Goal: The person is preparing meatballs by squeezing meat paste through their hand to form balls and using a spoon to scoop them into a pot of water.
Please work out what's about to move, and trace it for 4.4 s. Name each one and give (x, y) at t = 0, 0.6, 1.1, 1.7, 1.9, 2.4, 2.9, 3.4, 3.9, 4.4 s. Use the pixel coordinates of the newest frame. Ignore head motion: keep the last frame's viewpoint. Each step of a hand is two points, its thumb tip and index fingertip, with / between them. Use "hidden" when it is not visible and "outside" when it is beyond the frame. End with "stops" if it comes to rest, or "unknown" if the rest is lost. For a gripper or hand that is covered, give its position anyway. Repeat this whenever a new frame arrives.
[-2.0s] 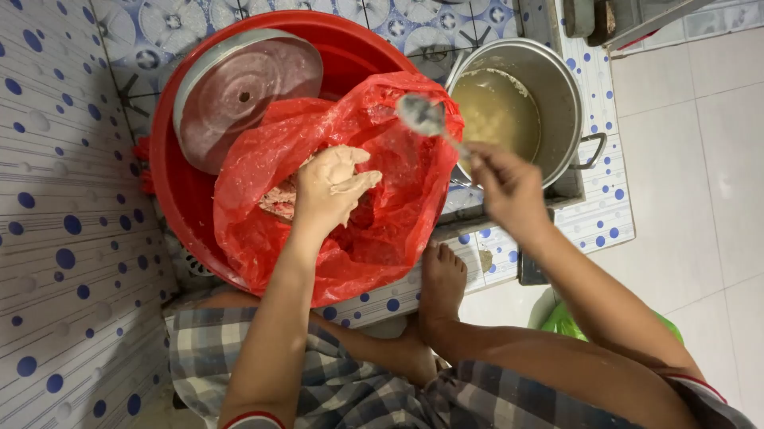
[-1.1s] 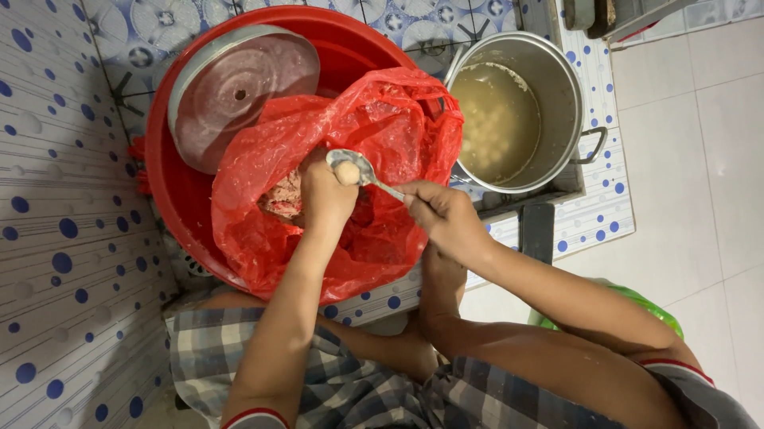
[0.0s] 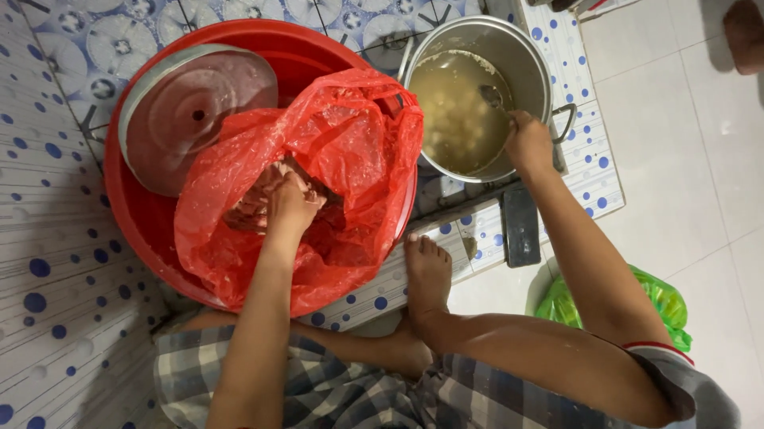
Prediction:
metal spoon: (499, 104) (494, 110) (474, 100) (484, 96) (483, 98) (475, 103) stops
handful of meat paste: (294, 188) (289, 194) (290, 204) (286, 199) (297, 201) (298, 201) (300, 202) (301, 206) stops
left hand: (317, 193)/(303, 190) (313, 203)/(313, 200) (312, 201)/(303, 194) (311, 185)/(285, 186) (334, 191)/(310, 188) (332, 190)/(319, 182) (322, 187)/(311, 186) (329, 198)/(315, 192) (313, 186)/(314, 192) (322, 188)/(311, 207)
right hand: (516, 122)/(510, 116) (512, 127)/(508, 124) (496, 121)/(491, 116) (509, 122)/(502, 115) (507, 125)/(500, 115) (501, 129)/(494, 119) stops

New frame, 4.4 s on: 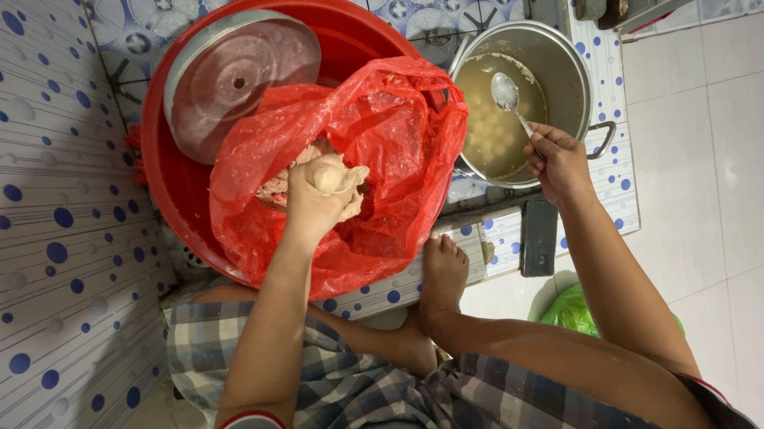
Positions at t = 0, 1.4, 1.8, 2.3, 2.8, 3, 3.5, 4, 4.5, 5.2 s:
metal spoon: (513, 106) (420, 141) (377, 168) (380, 188) (511, 111) (531, 118) (448, 129) (399, 202) (426, 189) (434, 179)
handful of meat paste: (333, 185) (343, 176) (346, 186) (337, 182) (340, 174) (340, 175) (347, 182) (357, 181) (330, 181) (343, 189)
meatball: hidden (343, 172) (345, 175) (356, 180) (498, 97) (512, 115) hidden hidden hidden hidden
left hand: (360, 169)/(348, 186) (373, 180)/(365, 169) (371, 172)/(364, 181) (360, 178)/(357, 174) (357, 171)/(351, 181) (356, 172)/(349, 183) (378, 168)/(350, 187) (371, 173)/(360, 148) (359, 167)/(345, 163) (371, 176)/(368, 172)
right hand: (537, 135)/(530, 124) (464, 176)/(450, 164) (423, 198)/(405, 180) (425, 203)/(411, 198) (533, 137)/(526, 131) (546, 141)/(542, 133) (486, 171)/(481, 161) (432, 215)/(420, 214) (464, 206)/(447, 201) (470, 196)/(456, 193)

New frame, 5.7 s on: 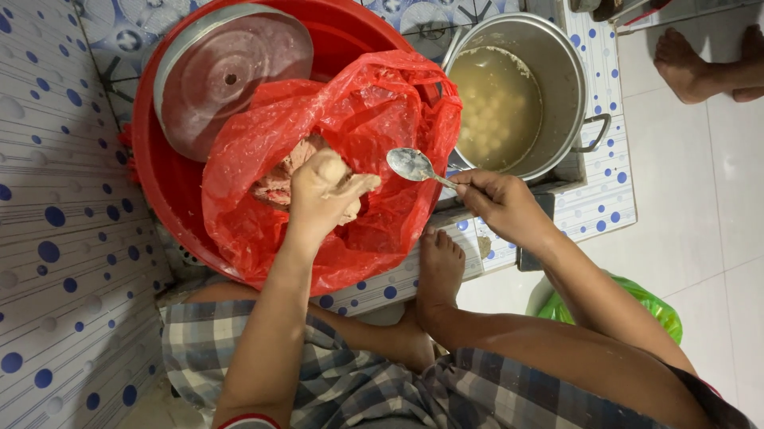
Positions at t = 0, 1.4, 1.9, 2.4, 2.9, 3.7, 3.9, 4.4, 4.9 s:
metal spoon: (429, 173) (426, 171) (418, 158) (377, 164) (375, 182) (517, 119) (523, 112) (412, 183) (396, 200)
handful of meat paste: (334, 182) (334, 178) (333, 179) (346, 185) (340, 187) (340, 180) (337, 179) (335, 193) (344, 166)
meatball: hidden (333, 172) (338, 173) (343, 175) (349, 178) (498, 120) hidden hidden hidden
left hand: (377, 170)/(354, 176) (358, 173)/(344, 168) (368, 166)/(354, 171) (374, 178)/(358, 189) (352, 172)/(357, 193) (354, 176)/(350, 187) (350, 175)/(347, 188) (330, 163)/(316, 170) (403, 195)/(384, 166)
right hand: (463, 191)/(450, 189) (459, 187)/(446, 186) (450, 183)/(439, 175) (422, 193)/(398, 178) (409, 204)/(397, 195) (534, 140)/(529, 137) (539, 135)/(533, 128) (441, 200)/(432, 191) (427, 217)/(413, 214)

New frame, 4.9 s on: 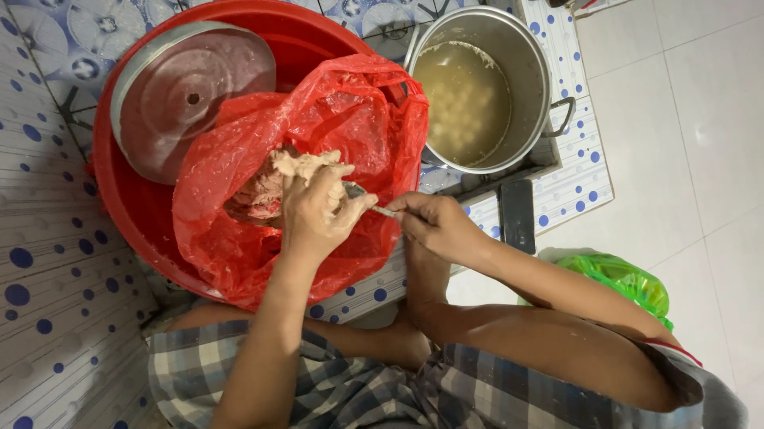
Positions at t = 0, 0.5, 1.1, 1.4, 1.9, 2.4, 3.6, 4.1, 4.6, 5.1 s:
metal spoon: (370, 204) (395, 177) (403, 172) (403, 172) (403, 174) (404, 175) (402, 175) (401, 174) (392, 164) (332, 179)
handful of meat paste: (313, 175) (284, 192) (262, 187) (249, 196) (286, 192) (295, 197) (299, 193) (297, 195) (301, 191) (312, 196)
left hand: (376, 199)/(353, 172) (317, 173)/(298, 183) (280, 169)/(270, 161) (282, 181)/(263, 188) (315, 175)/(310, 170) (328, 187)/(317, 185) (329, 180)/(322, 172) (327, 178)/(313, 192) (337, 187)/(325, 168) (341, 181)/(333, 188)
right hand: (402, 218)/(388, 217) (431, 198)/(418, 189) (435, 192)/(422, 187) (435, 192)/(422, 189) (433, 192)/(420, 189) (434, 193)/(420, 189) (434, 191)/(420, 188) (434, 190)/(420, 188) (424, 186)/(414, 176) (375, 200)/(358, 188)

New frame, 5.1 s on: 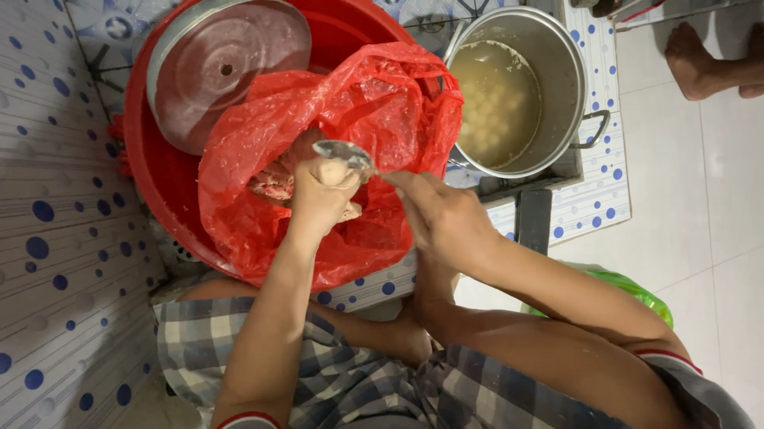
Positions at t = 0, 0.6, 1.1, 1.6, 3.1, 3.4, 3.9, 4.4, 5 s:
metal spoon: (364, 166) (419, 145) (521, 101) (403, 160) (445, 156) stops
handful of meat paste: (335, 181) (319, 174) (313, 171) (328, 180) (319, 175) (332, 176) stops
meatball: (332, 172) (399, 133) hidden hidden hidden hidden hidden hidden hidden
left hand: (367, 169)/(357, 176) (343, 169)/(332, 170) (329, 163)/(326, 173) (316, 159)/(306, 157) (320, 148)/(346, 174) (360, 173)/(352, 166) (352, 169)/(352, 156) (355, 171)/(351, 178) (366, 176)/(351, 173)
right hand: (404, 191)/(389, 177) (453, 169)/(441, 165) (530, 125)/(526, 117) (438, 187)/(427, 175) (475, 183)/(462, 175) (479, 182)/(467, 176) stops

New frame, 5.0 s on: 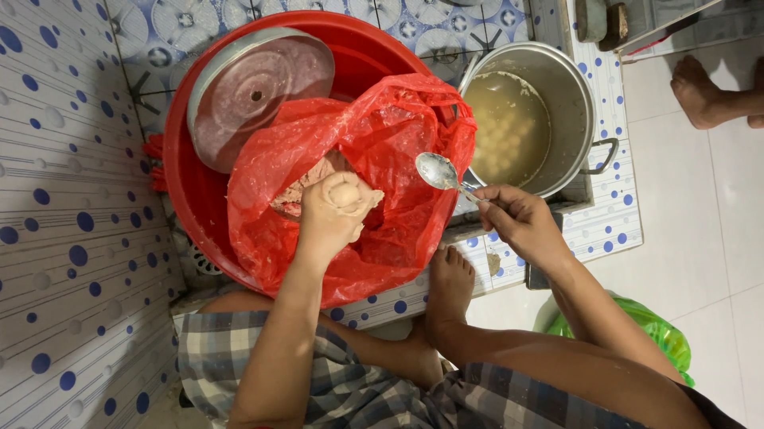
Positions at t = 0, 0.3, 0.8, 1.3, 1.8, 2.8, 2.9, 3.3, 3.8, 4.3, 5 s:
metal spoon: (455, 184) (454, 183) (423, 180) (386, 192) (388, 206) (536, 147) (537, 143) (497, 150) (497, 133) (503, 153) (520, 126)
meatball: (344, 194) (343, 186) (351, 193) (348, 193) (362, 197) (505, 147) (515, 144) hidden hidden hidden hidden
left hand: (376, 198)/(362, 194) (390, 198)/(357, 197) (385, 199)/(375, 190) (376, 183)/(363, 202) (359, 192)/(356, 198) (353, 187)/(346, 200) stops
right hand: (486, 205)/(474, 198) (485, 204)/(473, 198) (458, 210)/(443, 193) (421, 219)/(407, 205) (425, 222)/(416, 216) (551, 168)/(549, 168) (555, 166)/(553, 165) (520, 166)/(512, 160) (516, 150)/(509, 144) (529, 164)/(526, 168) (540, 148)/(542, 146)

